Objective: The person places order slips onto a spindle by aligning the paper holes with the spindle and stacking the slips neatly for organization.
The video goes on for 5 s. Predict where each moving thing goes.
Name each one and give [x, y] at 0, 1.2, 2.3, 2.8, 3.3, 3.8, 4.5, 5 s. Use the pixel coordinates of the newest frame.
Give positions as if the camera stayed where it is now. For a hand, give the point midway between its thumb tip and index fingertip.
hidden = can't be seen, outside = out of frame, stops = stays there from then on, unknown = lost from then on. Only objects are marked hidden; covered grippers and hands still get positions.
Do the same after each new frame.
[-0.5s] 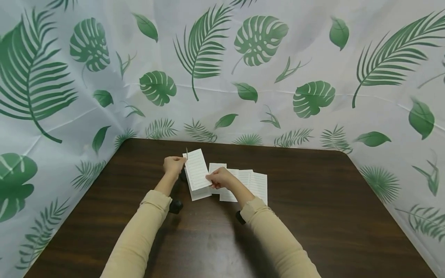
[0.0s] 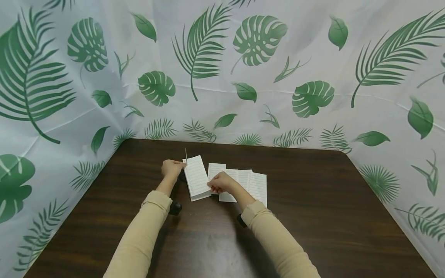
white lined order slip: [197, 175] [197, 182] [195, 185] [195, 189] stops
left hand: [192, 164] [191, 171] [192, 171] [192, 174] stops
right hand: [216, 186] [218, 192] [218, 187] [229, 182] [243, 179] [261, 174] [270, 181] [268, 183]

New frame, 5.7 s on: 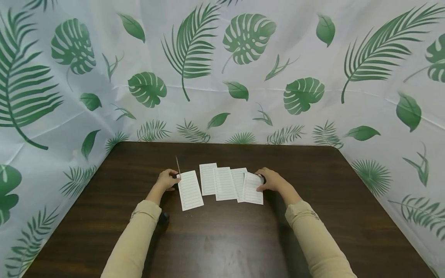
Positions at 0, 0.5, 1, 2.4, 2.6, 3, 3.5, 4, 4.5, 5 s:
white lined order slip: [253, 188] [254, 186] [253, 173] [243, 170] [242, 169] [240, 171] [235, 170] [228, 169] [221, 174] [216, 177]
right hand: [263, 182] [265, 181] [264, 174] [256, 174] [255, 173] [251, 174] [248, 173] [240, 171] [234, 174] [229, 178]

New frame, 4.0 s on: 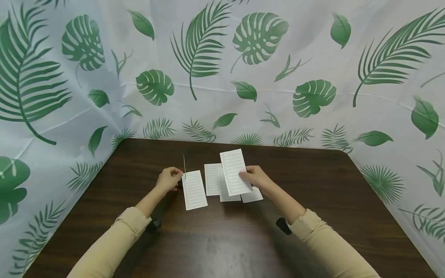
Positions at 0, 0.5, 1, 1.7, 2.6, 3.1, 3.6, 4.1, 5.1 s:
white lined order slip: [236, 172] [229, 177] [224, 179] [214, 176] [197, 164] [194, 164] [193, 165] [193, 166] [193, 170]
left hand: [190, 173] [210, 171] [221, 169] [210, 164] [194, 152] [190, 150] [190, 152] [190, 153] [189, 155]
right hand: [246, 173] [240, 176] [235, 179] [232, 184] [214, 173] [209, 172] [210, 174] [209, 175] [210, 179]

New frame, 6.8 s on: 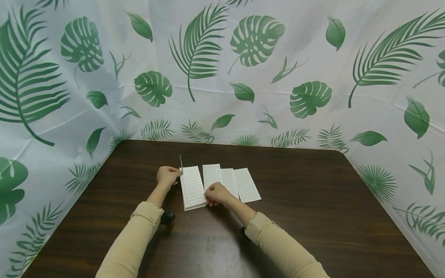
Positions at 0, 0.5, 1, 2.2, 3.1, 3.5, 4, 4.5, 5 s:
right hand: [213, 197] [214, 200] [214, 202] [213, 198] [231, 190] [248, 179] [259, 183] [259, 185] [262, 188]

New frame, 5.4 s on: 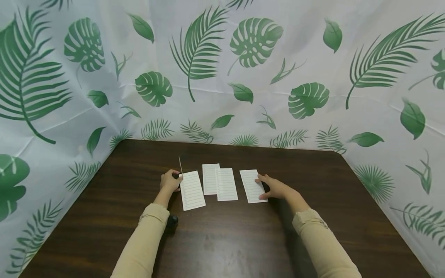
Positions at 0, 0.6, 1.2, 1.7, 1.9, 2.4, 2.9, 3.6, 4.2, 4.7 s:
white lined order slip: [254, 186] [253, 184] [259, 175] [257, 173] [258, 171] [247, 165] [240, 164] [227, 169] [221, 173] [218, 176]
left hand: [188, 175] [188, 175] [189, 175] [189, 175] [189, 175] [187, 174] [182, 173] [211, 171] [220, 169] [218, 169]
right hand: [264, 188] [265, 185] [272, 175] [268, 185] [268, 182] [262, 179] [257, 179] [244, 184] [237, 188] [234, 186]

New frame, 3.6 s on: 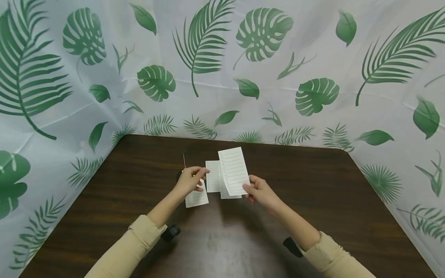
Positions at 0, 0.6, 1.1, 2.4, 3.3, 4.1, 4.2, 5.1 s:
white lined order slip: [234, 171] [226, 176] [224, 178] [200, 163] [192, 163] stops
left hand: [215, 170] [225, 168] [222, 168] [196, 146] [190, 148] stops
right hand: [248, 183] [241, 187] [238, 185] [216, 172] [208, 172] [208, 173] stops

